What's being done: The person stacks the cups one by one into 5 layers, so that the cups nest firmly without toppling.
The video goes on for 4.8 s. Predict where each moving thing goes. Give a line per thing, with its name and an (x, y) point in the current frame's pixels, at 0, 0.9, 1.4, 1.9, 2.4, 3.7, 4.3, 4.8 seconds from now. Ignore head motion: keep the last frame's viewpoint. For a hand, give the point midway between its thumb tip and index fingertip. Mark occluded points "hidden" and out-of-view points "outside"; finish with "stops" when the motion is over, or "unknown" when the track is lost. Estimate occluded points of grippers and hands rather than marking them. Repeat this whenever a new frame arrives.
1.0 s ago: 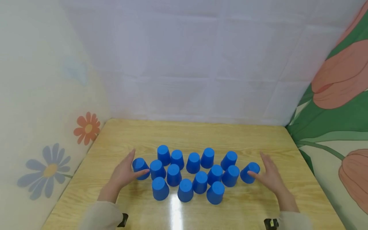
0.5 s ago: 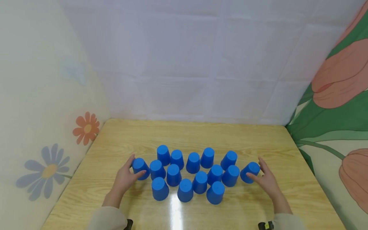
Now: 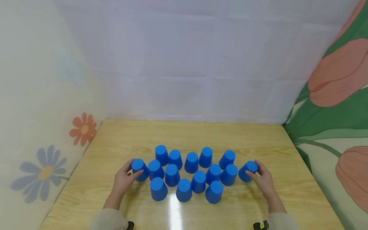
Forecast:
blue plastic cup: (248, 171) (249, 169) (250, 158) (243, 143) (231, 136) (205, 136) (204, 137) (202, 140)
blue plastic cup: (140, 169) (140, 170) (140, 170) (140, 170) (149, 165) (149, 166) (145, 169) (144, 171)
left hand: (129, 162) (129, 163) (128, 162) (128, 164) (131, 166) (139, 160) (134, 164) (132, 166)
right hand: (239, 163) (239, 161) (239, 150) (232, 138) (218, 129) (193, 130) (191, 130) (191, 134)

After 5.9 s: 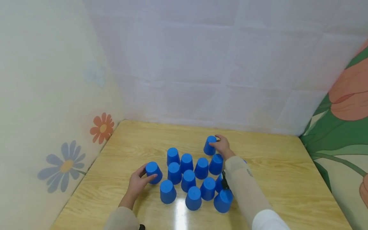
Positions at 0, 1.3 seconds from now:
right hand: (200, 138) (206, 126)

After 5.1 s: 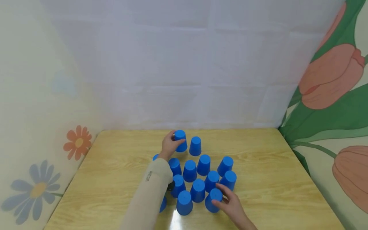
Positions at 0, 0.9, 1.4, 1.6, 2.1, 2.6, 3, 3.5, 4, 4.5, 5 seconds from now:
blue plastic cup: (214, 201) (213, 201) (213, 200) (213, 200) (213, 200) (213, 200) (213, 200) (215, 202) (218, 203) (221, 198) (219, 187)
left hand: (170, 134) (170, 136) (170, 138) (171, 140) (170, 141) (171, 141) (171, 139) (170, 131) (168, 123) (166, 129) (163, 142)
right hand: (201, 188) (200, 191) (200, 190) (200, 191) (200, 191) (200, 191) (200, 191) (202, 191) (205, 192) (207, 187) (207, 177)

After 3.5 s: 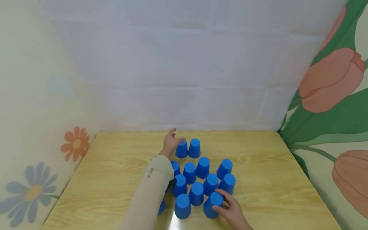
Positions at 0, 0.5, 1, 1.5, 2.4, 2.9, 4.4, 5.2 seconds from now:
blue plastic cup: (213, 205) (217, 207) (220, 202) (218, 190) (220, 156) (218, 150) (210, 148) (209, 149)
left hand: (169, 133) (167, 125) (165, 131) (162, 144) (149, 171) (143, 183) (144, 196) (144, 197)
right hand: (201, 194) (203, 195) (206, 191) (205, 180) (208, 148) (205, 142) (198, 141) (197, 142)

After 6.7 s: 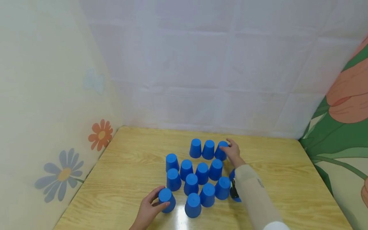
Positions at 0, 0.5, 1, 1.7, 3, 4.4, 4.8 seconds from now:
blue plastic cup: (167, 200) (162, 197) (153, 187) (147, 166) (163, 148) hidden (176, 146)
left hand: (156, 191) (151, 188) (142, 177) (136, 157) (153, 140) unknown
right hand: (211, 142) (214, 139) (217, 139) (227, 150) (200, 180) (179, 194) (179, 195)

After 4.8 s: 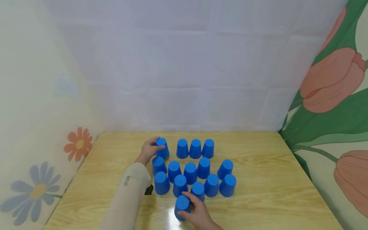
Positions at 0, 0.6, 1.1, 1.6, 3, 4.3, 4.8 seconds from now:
blue plastic cup: (162, 148) (165, 149) (167, 149) stops
blue plastic cup: (183, 208) (182, 207) (183, 208) (183, 207) (187, 202) (213, 156) (216, 154)
left hand: (151, 140) (153, 142) (154, 142) (156, 143) (150, 137) (143, 159) (145, 168)
right hand: (168, 198) (168, 199) (168, 199) (168, 198) (174, 193) (201, 149) (204, 146)

